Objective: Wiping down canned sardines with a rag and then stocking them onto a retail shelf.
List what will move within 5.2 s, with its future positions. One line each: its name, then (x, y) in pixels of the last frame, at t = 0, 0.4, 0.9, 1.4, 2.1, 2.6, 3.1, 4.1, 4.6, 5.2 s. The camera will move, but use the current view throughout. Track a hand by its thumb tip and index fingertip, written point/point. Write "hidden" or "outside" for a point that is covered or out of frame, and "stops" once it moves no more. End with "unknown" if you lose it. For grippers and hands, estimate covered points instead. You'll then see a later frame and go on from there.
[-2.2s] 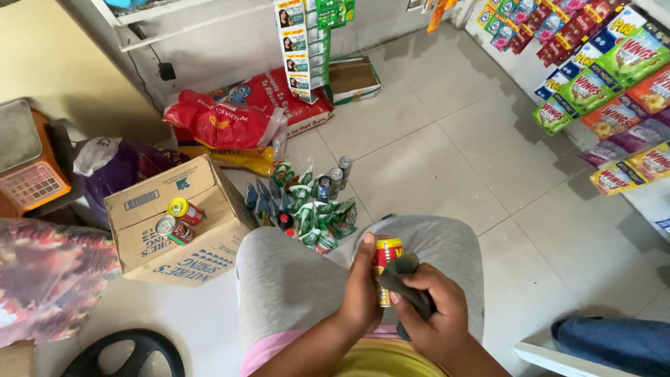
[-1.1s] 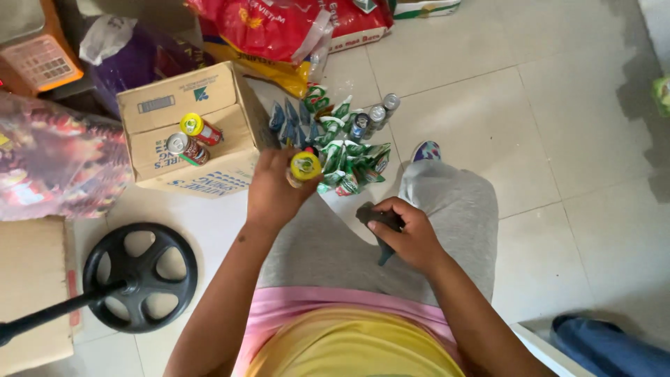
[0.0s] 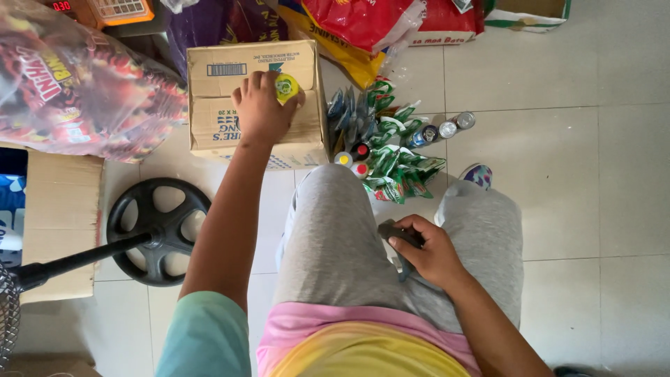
dark grey-blue rag: (398, 239) (401, 236) (401, 237) (396, 235) (384, 228) (400, 224) (509, 161) hidden hidden hidden
red can with yellow lid: (285, 88) (222, 70) (231, 76) stops
red can with yellow lid: (263, 107) (263, 107) (263, 107) (247, 97) (221, 102) stops
green sardine can with silver lid: (447, 130) (447, 130) (447, 130) (447, 130) (447, 130) (447, 130) (447, 130) (445, 125) (444, 112) (452, 120)
left hand: (302, 96)/(276, 72) (235, 75)/(203, 60) (262, 78)/(224, 51) (267, 103)/(231, 76) (239, 103)/(205, 81) (264, 113)/(211, 77) (421, 128)/(406, 117) (444, 140)/(435, 126) (443, 122)/(438, 115) (453, 131)/(447, 126)
right hand: (392, 241)/(394, 231) (392, 242)/(396, 233) (394, 239)/(397, 230) (391, 231)/(393, 223) (379, 226)/(381, 213) (396, 222)/(401, 209) (505, 158)/(514, 153) (432, 139)/(423, 140) (422, 139)/(433, 132) (426, 140)/(438, 131)

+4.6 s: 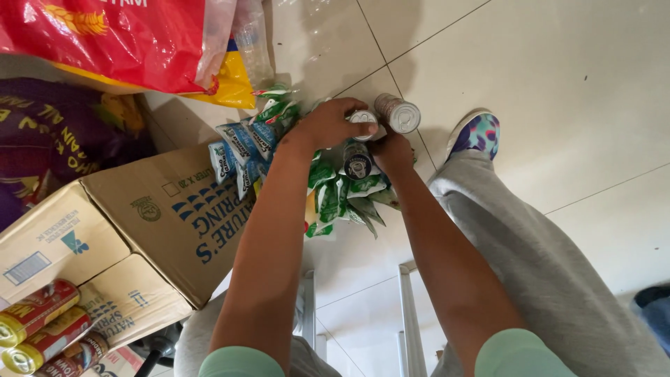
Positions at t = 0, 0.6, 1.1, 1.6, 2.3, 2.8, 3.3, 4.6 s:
dark grey-blue rag: hidden hidden hidden hidden hidden hidden (24, 252) (257, 249)
green sardine can with silver lid: (362, 125) (380, 134) (387, 141) (398, 195) hidden outside outside outside
left hand: (373, 131)/(366, 110) (393, 145)/(387, 119) (401, 154)/(391, 126) (415, 196)/(397, 156) outside outside outside outside
right hand: (366, 138)/(379, 116) (372, 138)/(383, 116) (372, 146)/(392, 121) (374, 176)/(396, 166) (140, 305)/(148, 253) (33, 299)/(32, 262) (27, 277)/(11, 247) (225, 245)/(229, 183)

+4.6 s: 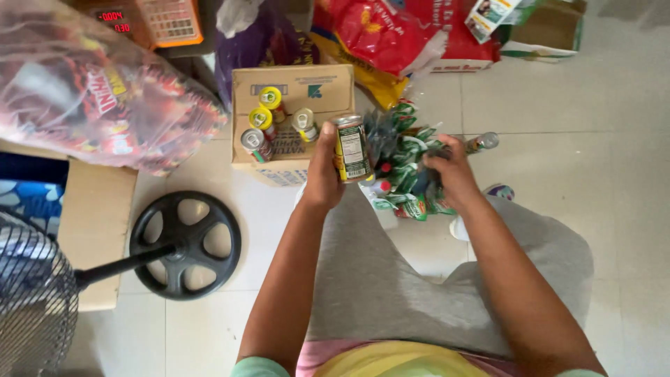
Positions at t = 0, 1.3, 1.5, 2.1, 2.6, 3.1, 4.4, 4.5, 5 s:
dark grey-blue rag: (430, 174) outside outside outside outside outside (626, 366) (610, 351) (611, 355)
green sardine can with silver lid: (352, 149) outside (553, 367) (574, 367) (568, 373) (549, 352) (542, 347) (537, 338) outside
left hand: (332, 130)/(354, 117) (555, 341)/(576, 325) (551, 335)/(568, 319) (590, 327)/(584, 318) (573, 321)/(603, 344) (549, 308)/(574, 334) (545, 302)/(562, 312) (539, 297)/(555, 299) (600, 360)/(593, 356)
right hand: (428, 159)/(437, 137) outside outside outside outside outside outside (664, 376)/(663, 354) (605, 356)/(647, 349)

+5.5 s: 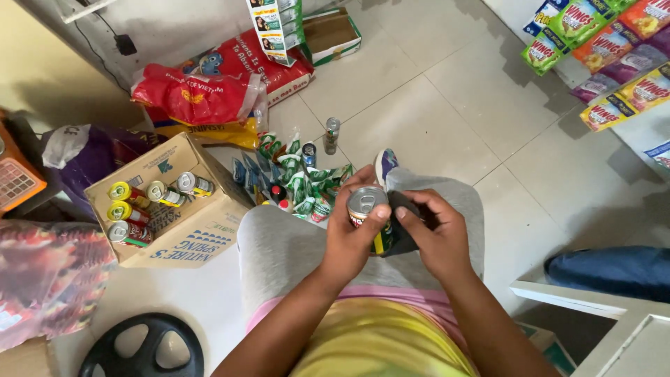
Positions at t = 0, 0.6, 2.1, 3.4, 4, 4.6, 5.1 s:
dark grey-blue rag: (402, 223) (405, 225) (404, 204) (390, 223) (385, 229) stops
green sardine can with silver lid: (370, 218) (365, 213) (364, 212) (367, 201) (372, 204) (369, 209) (373, 201)
left hand: (383, 208)/(378, 187) (386, 212)/(377, 194) (375, 197)/(381, 186) (355, 187)/(366, 177) (343, 183)/(372, 188) (343, 182)/(364, 184) (346, 180)/(366, 175)
right hand: (401, 213)/(402, 198) (408, 217)/(421, 194) (417, 217)/(399, 189) (371, 237)/(403, 206) (381, 230)/(399, 206) (380, 233)/(412, 201) (381, 230)/(399, 218)

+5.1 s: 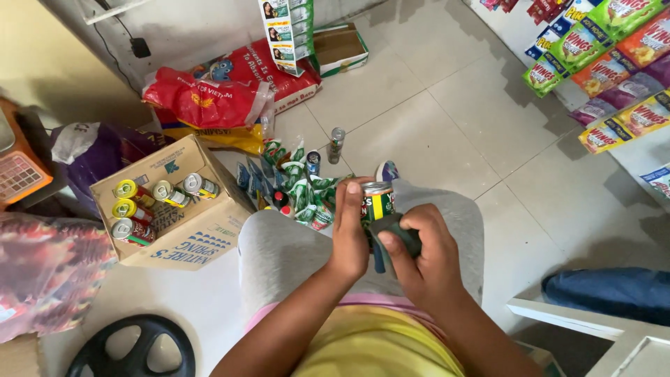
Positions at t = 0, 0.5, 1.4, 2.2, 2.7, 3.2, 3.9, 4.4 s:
dark grey-blue rag: (394, 237) (389, 248) (435, 218) (393, 264) (398, 261) (428, 236) (391, 271) (414, 254)
green sardine can with silver lid: (378, 209) (382, 213) (409, 248) (380, 226) (382, 236) (401, 255) (384, 234) (387, 255)
left hand: (353, 187)/(372, 183) (357, 186)/(377, 184) (395, 216)/(408, 208) (350, 192)/(388, 203) (357, 198)/(391, 212) (385, 211)/(408, 219) (360, 197)/(386, 211) (378, 210)/(394, 224)
right hand: (385, 237)/(404, 226) (384, 250)/(393, 231) (430, 206)/(436, 197) (390, 264)/(397, 248) (399, 253)/(403, 237) (425, 221)/(433, 217) (388, 265)/(393, 251) (412, 245)/(416, 231)

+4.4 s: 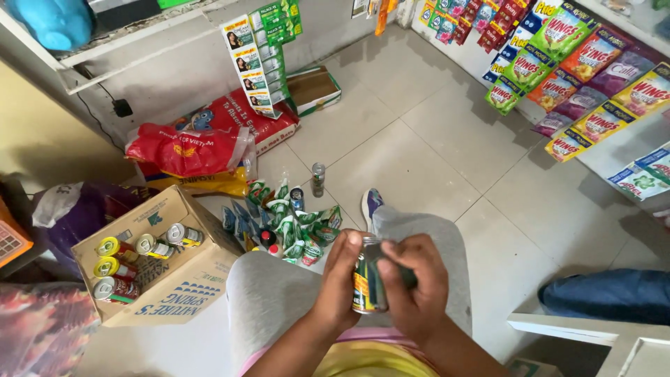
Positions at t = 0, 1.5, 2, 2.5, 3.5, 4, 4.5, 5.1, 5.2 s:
dark grey-blue rag: (387, 272) (378, 293) (369, 301) (386, 279) (403, 257) (380, 295) (368, 301) (375, 310) (376, 300)
green sardine can with silver lid: (365, 278) (359, 265) (352, 259) (369, 275) (385, 288) (365, 267) (358, 267) (359, 272) (362, 273)
left hand: (352, 235)/(369, 246) (328, 236)/(367, 243) (318, 226)/(356, 237) (345, 236)/(380, 251) (359, 244)/(395, 260) (337, 236)/(377, 245) (327, 234)/(367, 246) (331, 237)/(367, 246) (332, 238)/(372, 247)
right hand: (385, 264)/(386, 250) (374, 287)/(375, 271) (362, 301)/(365, 283) (384, 272)/(387, 257) (394, 245)/(397, 233) (372, 284)/(373, 268) (363, 298)/(364, 280) (372, 300)/(371, 282) (374, 294)/(374, 277)

